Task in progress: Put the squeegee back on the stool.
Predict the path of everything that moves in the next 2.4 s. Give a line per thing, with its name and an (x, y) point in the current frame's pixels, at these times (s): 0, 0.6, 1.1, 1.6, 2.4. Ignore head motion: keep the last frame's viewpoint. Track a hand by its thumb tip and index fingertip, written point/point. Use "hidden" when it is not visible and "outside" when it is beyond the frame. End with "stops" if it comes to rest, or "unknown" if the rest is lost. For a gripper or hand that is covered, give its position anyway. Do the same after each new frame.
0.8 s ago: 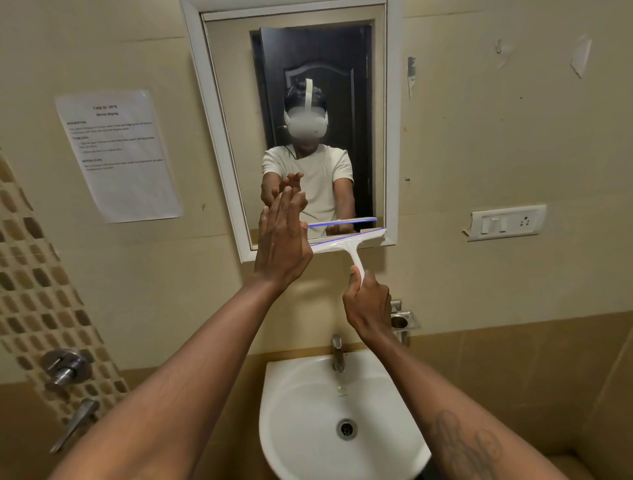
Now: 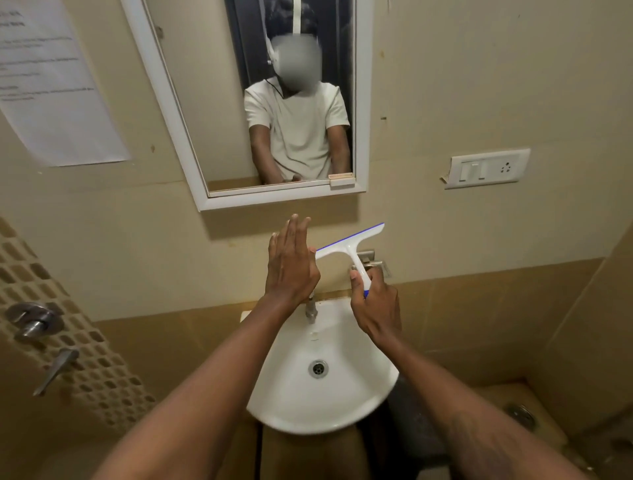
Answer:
white and blue squeegee: (354, 254) (411, 310) (458, 350) (455, 369) (431, 381)
left hand: (308, 251)/(305, 219) (372, 308)/(369, 280) (432, 353)/(423, 325) (442, 384)/(429, 363) (417, 401)/(404, 383)
right hand: (357, 274)/(365, 282) (416, 321)/(420, 328) (463, 358)/(463, 372) (455, 372)/(457, 384) (427, 383)/(432, 398)

